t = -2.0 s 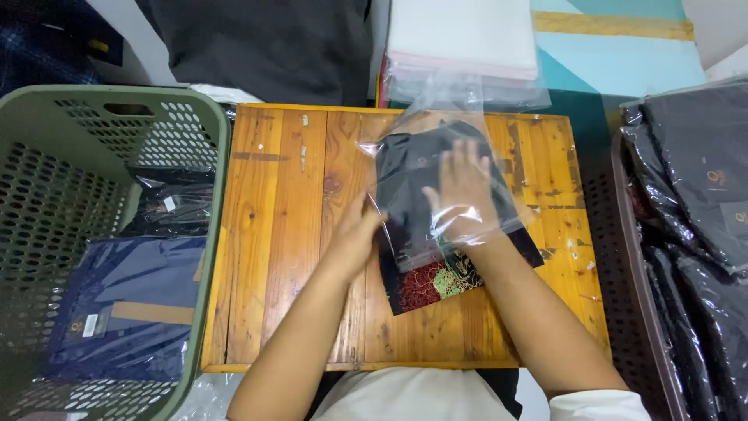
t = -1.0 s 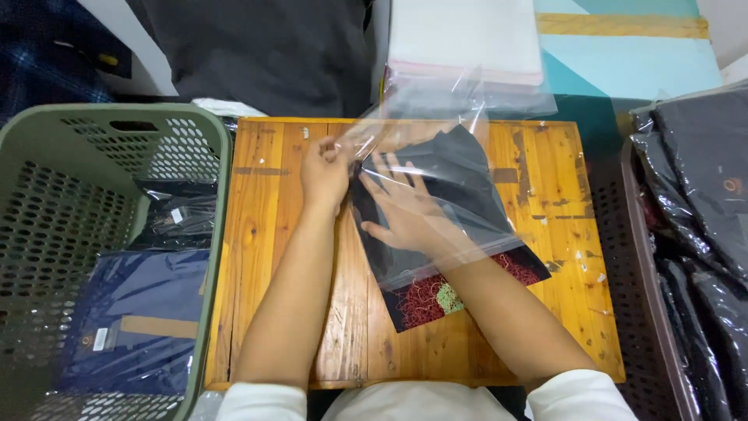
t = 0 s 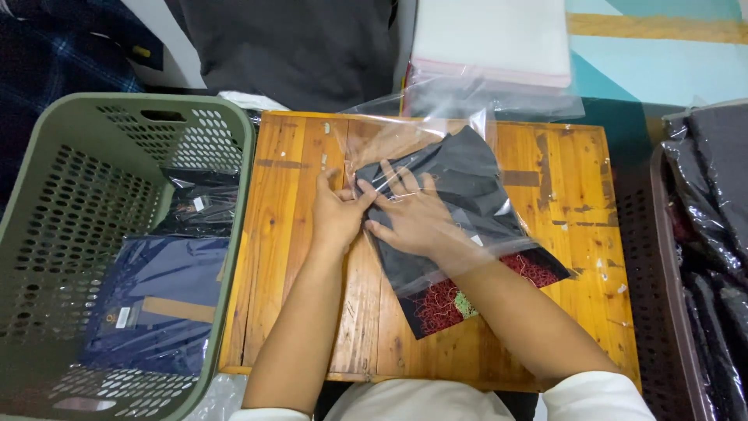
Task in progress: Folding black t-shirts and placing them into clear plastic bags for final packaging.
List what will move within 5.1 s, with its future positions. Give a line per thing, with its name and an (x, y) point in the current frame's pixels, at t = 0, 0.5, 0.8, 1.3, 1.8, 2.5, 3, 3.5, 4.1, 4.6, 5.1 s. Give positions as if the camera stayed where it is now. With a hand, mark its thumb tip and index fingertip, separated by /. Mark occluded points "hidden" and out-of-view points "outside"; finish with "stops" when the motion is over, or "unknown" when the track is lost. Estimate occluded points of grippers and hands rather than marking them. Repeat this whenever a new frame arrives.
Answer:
clear plastic packaging bag: (435, 191) (434, 190) (434, 190) (437, 192) (436, 203) (444, 196) stops
left hand: (371, 192)/(333, 171) (383, 189)/(336, 173) (376, 194)/(374, 187) (404, 214)/(377, 191) (414, 229)/(376, 191) (511, 260)/(515, 264) (521, 266)/(520, 266) (391, 226)/(355, 204) (371, 217)/(379, 214) (370, 218)/(380, 220) (365, 216)/(370, 217)
right hand: (366, 227)/(368, 189) (385, 205)/(395, 171) (441, 232)/(455, 185) (433, 242)/(457, 193) (417, 246)/(449, 198) (451, 204)/(468, 172) (434, 172)/(475, 153) (461, 275)/(492, 226) (409, 319)/(437, 246) (384, 327)/(390, 292) (377, 326)/(398, 322)

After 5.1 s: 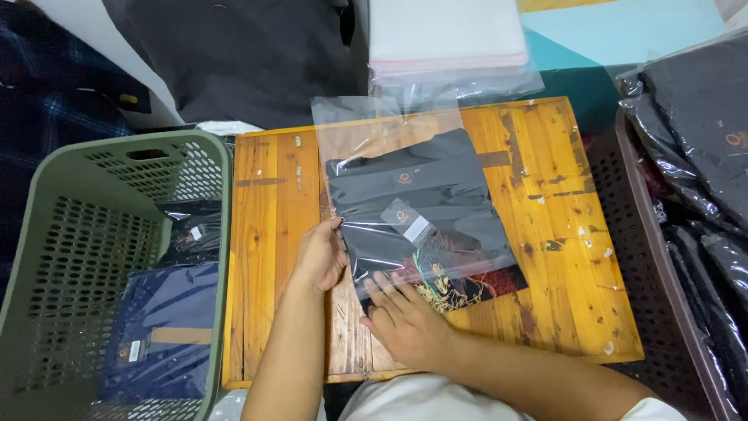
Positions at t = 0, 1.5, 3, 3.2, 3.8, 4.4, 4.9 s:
folded black t-shirt with colorful print: (423, 222) (434, 268) (423, 221) (418, 189) stops
clear plastic packaging bag: (409, 194) (434, 240) (422, 205) (416, 183) stops
left hand: (340, 220)/(345, 220) (352, 257)/(353, 236) (354, 265)/(336, 239) (364, 253)/(327, 207) (371, 279)/(360, 226) (377, 250)/(379, 235) (437, 255)/(446, 237)
right hand: (358, 323)/(379, 317) (496, 229)/(512, 204) (490, 247)/(499, 205) (471, 226)/(505, 175) (477, 262)/(482, 209) (409, 291)/(410, 247) (404, 278)/(403, 249)

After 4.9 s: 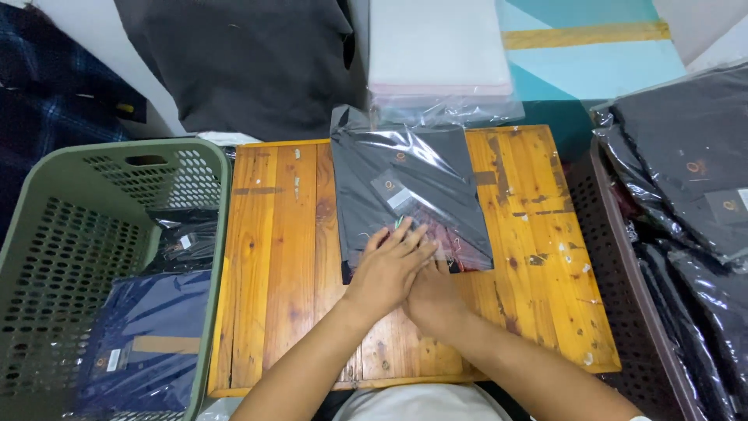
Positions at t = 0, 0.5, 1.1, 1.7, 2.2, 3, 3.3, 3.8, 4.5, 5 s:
folded black t-shirt with colorful print: (410, 201) (411, 197) (407, 195) (409, 197) (407, 186) (405, 187) (406, 190) (404, 192) stops
clear plastic packaging bag: (410, 196) (410, 191) (406, 190) (409, 193) (407, 180) (405, 182) (406, 182) (404, 189) stops
left hand: (428, 264)/(437, 247) (425, 268)/(436, 252) (352, 229)/(339, 223) (340, 230)/(337, 205) (342, 214)/(335, 203) (374, 234)/(337, 211) (356, 229)/(346, 222) (369, 247)/(337, 230) (359, 262)/(362, 219) (357, 264)/(372, 225)
right hand: (395, 287)/(395, 260) (399, 253)/(388, 223) (475, 232)/(463, 249) (475, 192)/(469, 193) (504, 203)/(473, 169) (446, 232)/(455, 215) (443, 235)/(450, 213) (459, 248)/(446, 255) (403, 281)/(401, 252) (405, 274)/(390, 241)

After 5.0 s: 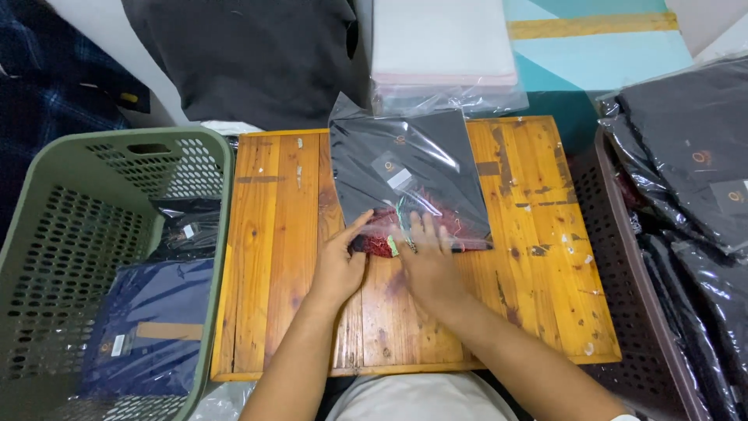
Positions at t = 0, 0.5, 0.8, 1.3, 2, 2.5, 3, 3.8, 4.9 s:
folded black t-shirt with colorful print: (408, 184) (404, 223) (406, 223) (406, 223) (404, 209) (401, 205) (402, 205) (399, 206) (393, 183)
clear plastic packaging bag: (407, 179) (403, 213) (405, 212) (405, 212) (403, 200) (400, 195) (401, 198) (398, 201) (394, 192)
left hand: (358, 250)/(374, 211) (359, 310)/(335, 246) (413, 291)/(436, 265) (433, 278)/(436, 282) (380, 238)/(374, 226) (343, 222)/(346, 208) (401, 274)/(383, 236) (390, 257)/(382, 239) (390, 259)/(375, 241)
right hand: (406, 262)/(391, 229) (418, 316)/(386, 275) (407, 306)/(403, 268) (402, 298)/(404, 260) (393, 284)/(382, 241) (408, 258)/(399, 226) (418, 269)/(392, 231) (409, 268)/(378, 238) (392, 247)/(377, 222)

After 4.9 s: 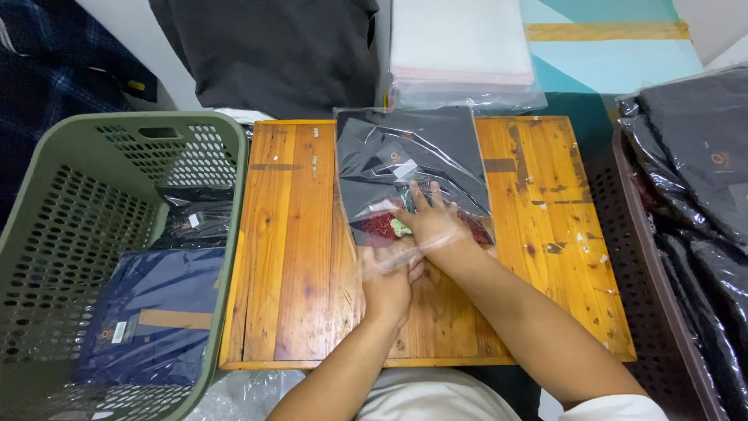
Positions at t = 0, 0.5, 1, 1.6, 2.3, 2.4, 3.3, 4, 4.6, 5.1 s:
folded black t-shirt with colorful print: (411, 177) (412, 175) (414, 173) (413, 178) (412, 189) (416, 208) (412, 220) stops
clear plastic packaging bag: (411, 185) (412, 185) (414, 184) (414, 193) (412, 206) (417, 225) (412, 239) (412, 240) (420, 238) (418, 238)
left hand: (407, 251)/(391, 233) (408, 251)/(386, 234) (411, 250)/(389, 230) (334, 267)/(342, 246) (405, 247)/(386, 207) (404, 269)/(390, 225) (419, 206)/(401, 172) (418, 177)/(402, 153) (396, 182)/(389, 149) (421, 301)/(418, 253)
right hand: (406, 241)/(392, 215) (416, 228)/(386, 199) (421, 226)/(389, 201) (391, 289)/(397, 241) (434, 266)/(437, 223) (446, 270)/(448, 236) (408, 209)/(431, 168) (420, 178)/(425, 158) (438, 184)/(444, 155) (413, 289)/(419, 240)

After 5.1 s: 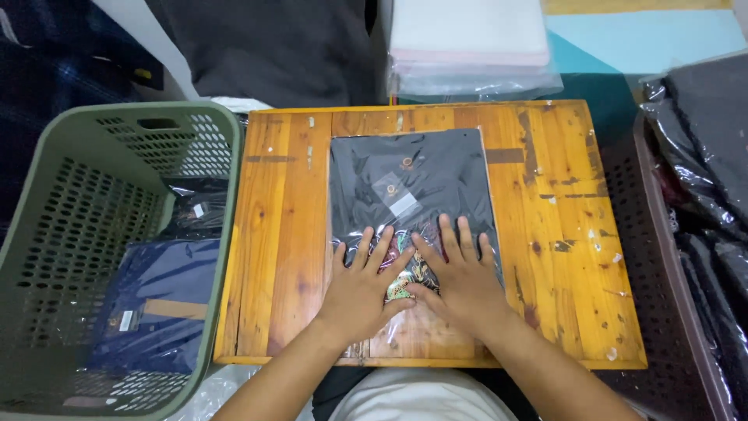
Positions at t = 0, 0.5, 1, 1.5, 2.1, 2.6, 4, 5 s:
folded black t-shirt with colorful print: (413, 214) (411, 215) (420, 212) (413, 222) (419, 244) (412, 245) (414, 255) (413, 255)
clear plastic packaging bag: (414, 234) (412, 236) (423, 229) (425, 231) (429, 242) (427, 242) stops
left hand: (415, 300)/(413, 249) (350, 287)/(343, 248) (367, 258)/(378, 251) (331, 238)/(296, 187) (336, 221)/(324, 200) (338, 234)/(311, 203) (375, 268)/(332, 210) (316, 230)/(307, 220)
right hand: (408, 286)/(415, 235) (458, 284)/(460, 255) (409, 299)/(416, 244) (471, 279)/(469, 227) (504, 199)/(495, 191) (532, 215)/(532, 215) (464, 203)/(481, 192) (488, 202)/(499, 184)

